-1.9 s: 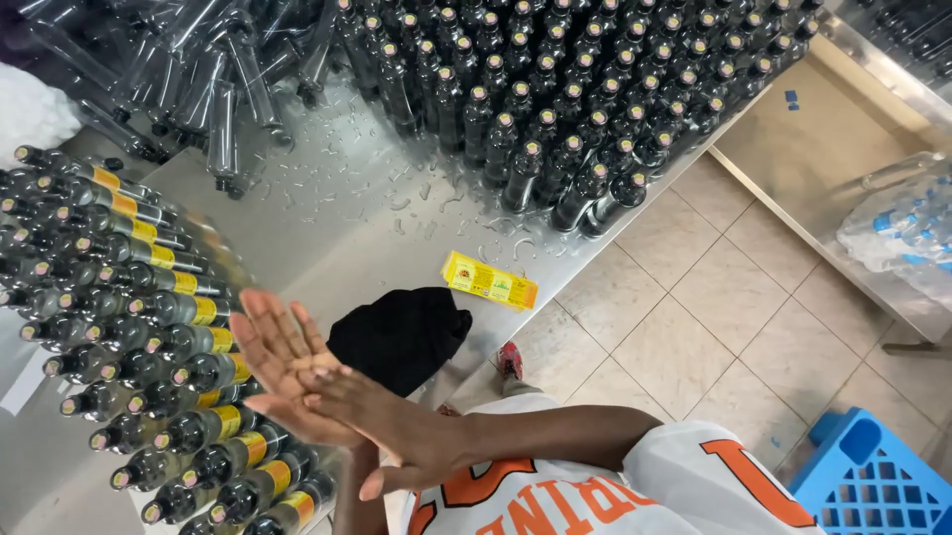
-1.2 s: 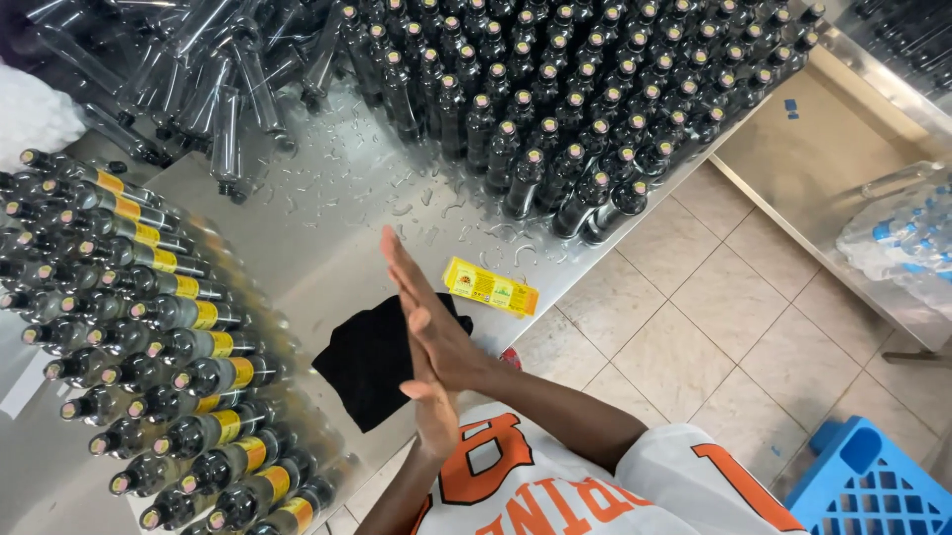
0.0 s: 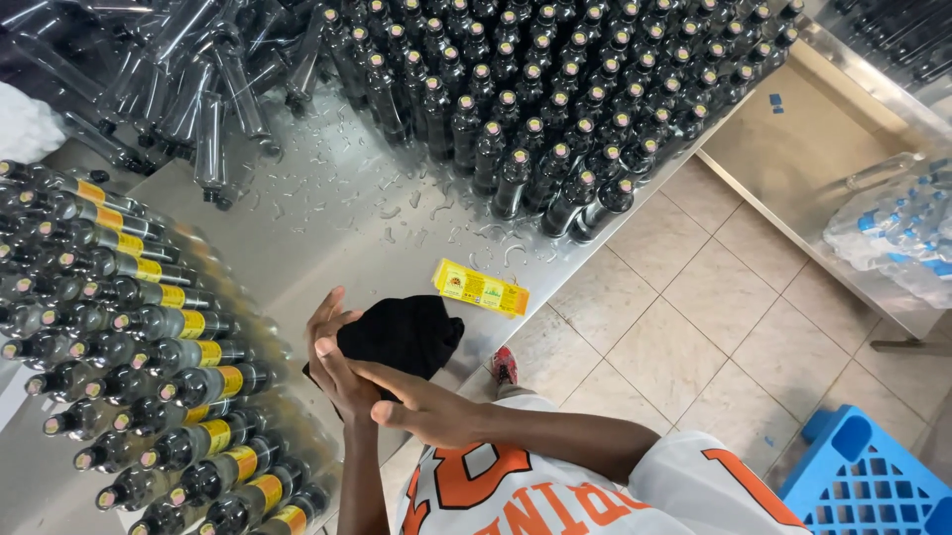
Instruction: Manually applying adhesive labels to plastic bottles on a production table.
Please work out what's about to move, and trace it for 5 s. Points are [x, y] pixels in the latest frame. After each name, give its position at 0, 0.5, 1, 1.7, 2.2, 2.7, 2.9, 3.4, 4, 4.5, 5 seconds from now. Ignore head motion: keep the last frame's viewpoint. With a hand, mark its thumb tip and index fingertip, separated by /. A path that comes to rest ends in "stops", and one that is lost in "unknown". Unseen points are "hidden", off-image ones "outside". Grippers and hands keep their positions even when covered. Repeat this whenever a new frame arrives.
clear plastic bottle with black cap: [512, 183] [512, 183] [512, 183] [512, 183] [512, 183] [512, 183] [512, 183] [512, 183] [512, 183] [512, 183] [503, 205]
left hand: [319, 345]/[360, 316] [313, 341]/[353, 309] [309, 345]/[359, 318] [309, 347]/[360, 322] [348, 344]/[348, 299] [371, 345]/[353, 300] [359, 344]/[348, 303] [353, 344]/[349, 302] [266, 373]/[278, 330] [311, 388]/[318, 358] [358, 381]/[361, 367]
right hand: [377, 406]/[342, 359] [364, 410]/[343, 357] [355, 419]/[342, 358] [356, 422]/[344, 361] unknown

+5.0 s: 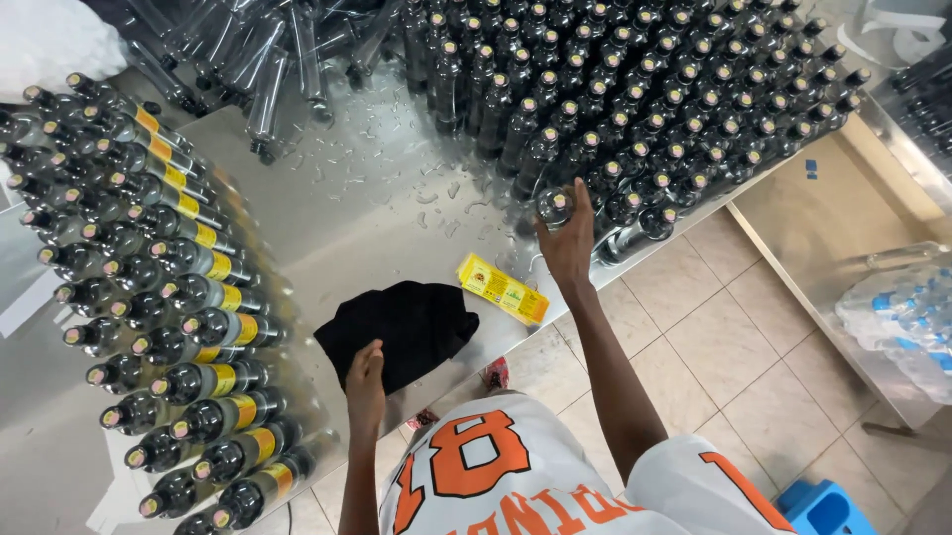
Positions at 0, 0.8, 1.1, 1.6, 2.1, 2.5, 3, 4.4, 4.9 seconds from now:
clear plastic bottle with black cap: [556, 208] [378, 338] [366, 342] [374, 328] [362, 338] [362, 341] [375, 338] [379, 309] [379, 309]
yellow adhesive label: [503, 290] [503, 290] [503, 290] [503, 290] [503, 290] [503, 290] [500, 287] [464, 320] [473, 339]
left hand: [375, 353]/[378, 341] [376, 380]/[375, 363] [376, 365]/[367, 349] [375, 359]/[376, 338] [367, 366]/[366, 346] [367, 367]/[363, 346] [365, 357]/[362, 336] [447, 317]/[442, 306] [448, 323]/[447, 315]
right hand: [532, 220]/[579, 181] [361, 308]/[376, 286] [369, 335]/[386, 297] [377, 350]/[402, 308] [371, 356]/[386, 323] [399, 334]/[411, 305] [483, 310]/[486, 291] [452, 326]/[453, 298] [464, 311]/[458, 306]

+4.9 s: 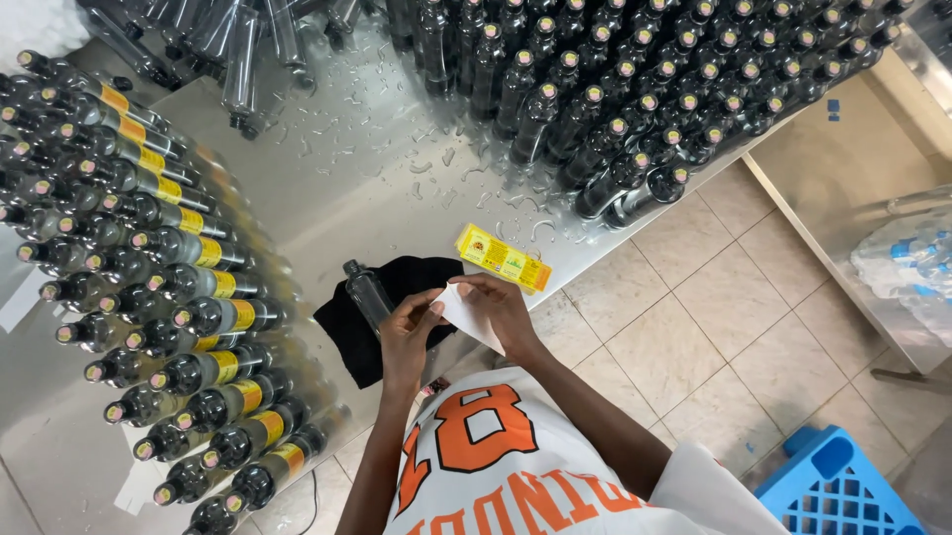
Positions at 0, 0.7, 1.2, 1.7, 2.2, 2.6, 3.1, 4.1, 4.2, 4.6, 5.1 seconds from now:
yellow adhesive label: [469, 315] [461, 321] [422, 319] [434, 326] [438, 350] [440, 350] [440, 312] [433, 289] [426, 291] [390, 323] [359, 324]
white label backing strip: hidden hidden hidden hidden hidden hidden hidden [429, 301] [427, 304] [407, 329] [297, 356]
left hand: [440, 302]/[440, 293] [441, 307]/[445, 294] [404, 298]/[384, 273] [431, 305]/[418, 280] [427, 304]/[415, 285] [431, 304]/[421, 285] [421, 292]/[407, 276] [418, 312]/[421, 283] [420, 315]/[417, 287] [379, 325]/[389, 305] [226, 401]/[239, 382]
right hand: [457, 288]/[450, 282] [453, 298]/[451, 294] [466, 308]/[458, 296] [457, 308]/[448, 298] [451, 311]/[438, 296] [454, 315]/[444, 304] [450, 314]/[442, 301] [436, 300]/[434, 286] [428, 307]/[423, 292] [401, 331]/[393, 318] [398, 322]/[390, 310]

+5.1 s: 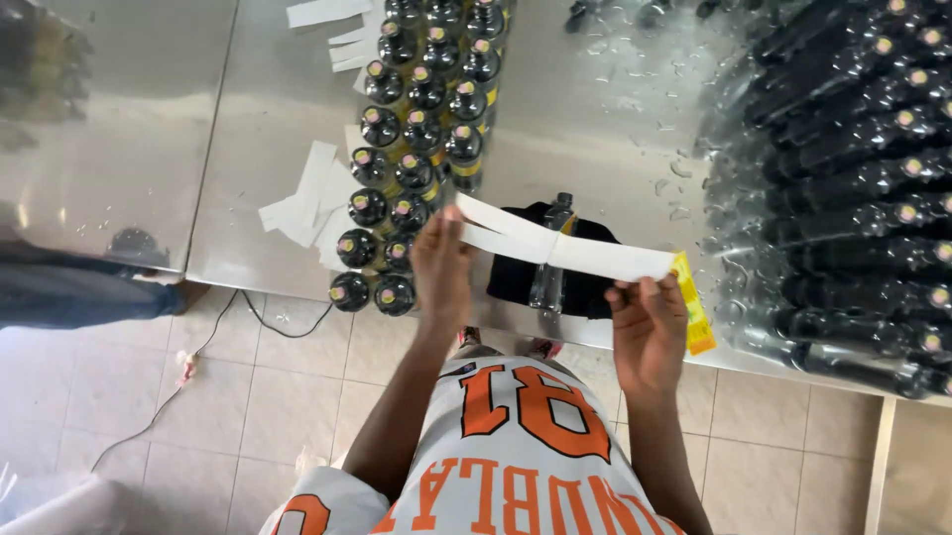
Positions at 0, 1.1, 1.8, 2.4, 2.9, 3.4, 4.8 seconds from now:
yellow adhesive label: [613, 259] [658, 276] [628, 268] [591, 266] [584, 267] [571, 262] [568, 254]
white label backing strip: [503, 232] [280, 178] stops
left hand: [451, 220]/[464, 214] [224, 193]/[199, 201] [591, 287]/[594, 261] [577, 258]/[562, 253] [573, 261]/[555, 258] [559, 254]/[542, 244] [556, 247]/[545, 244]
right hand: [643, 285]/[642, 270] [684, 295]/[694, 289] [629, 298]/[631, 269] [617, 271]/[610, 274] [605, 269]/[602, 273] [588, 268]/[590, 267] [579, 259]/[582, 262]

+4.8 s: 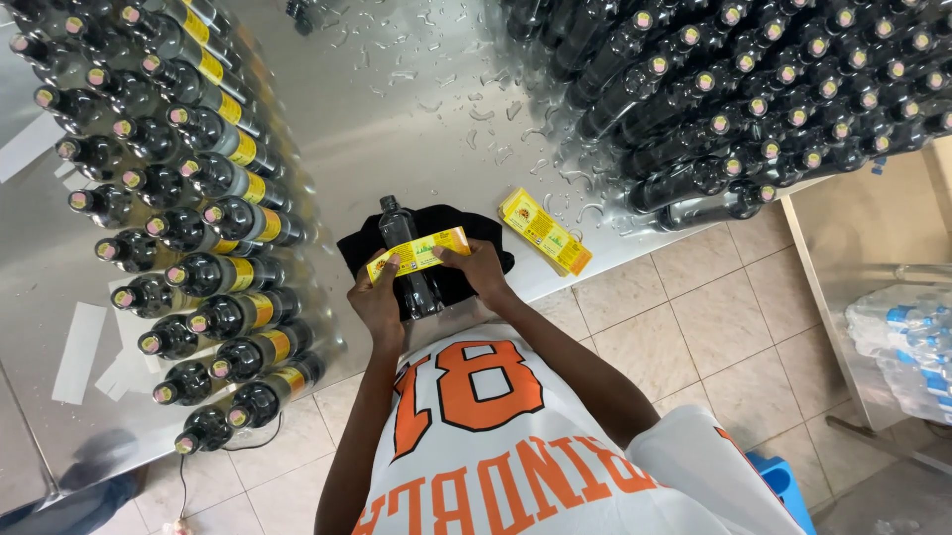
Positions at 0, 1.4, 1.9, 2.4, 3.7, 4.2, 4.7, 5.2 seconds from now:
clear plastic bottle with black cap: [408, 253] [408, 253] [408, 253] [408, 253] [409, 252] [459, 230] [452, 240] [440, 255]
yellow adhesive label: [418, 253] [411, 246] [411, 247] [411, 249] [411, 245] [462, 243] [469, 257] [457, 266]
left hand: [399, 256]/[390, 256] [392, 244]/[384, 254] [393, 247]/[385, 254] [393, 249]/[384, 255] [397, 243]/[384, 247] [423, 231]/[366, 206] [416, 244]/[426, 230] [404, 238]/[425, 214]
right hand: [430, 251]/[440, 248] [423, 241]/[432, 238] [424, 242]/[431, 242] [424, 245]/[431, 243] [428, 245]/[431, 239] [438, 306]/[448, 263] [435, 296]/[464, 262] [434, 318]/[454, 280]

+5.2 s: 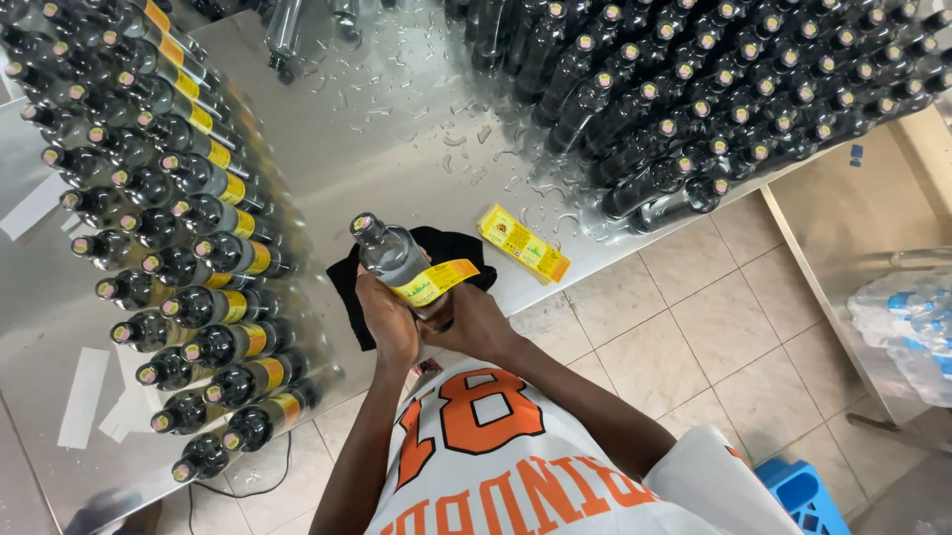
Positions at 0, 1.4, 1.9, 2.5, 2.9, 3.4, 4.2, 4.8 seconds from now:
clear plastic bottle with black cap: [402, 267] [417, 262] [419, 265] [413, 266] [413, 270] [408, 275] [267, 306] [234, 259]
yellow adhesive label: [431, 282] [430, 282] [432, 272] [427, 271] [426, 272] [423, 277] [283, 306] [254, 262]
left hand: [376, 259]/[396, 236] [430, 277]/[380, 231] [427, 274]/[384, 231] [449, 279]/[405, 243] [433, 267]/[400, 237] [421, 265]/[387, 240] [354, 374]/[280, 365] [307, 307]/[344, 276]
right hand: [415, 335]/[433, 298] [431, 329]/[451, 283] [441, 312]/[466, 260] [444, 309]/[463, 260] [446, 309]/[464, 264] [445, 312]/[460, 266] [276, 325]/[272, 291] [340, 351]/[325, 304]

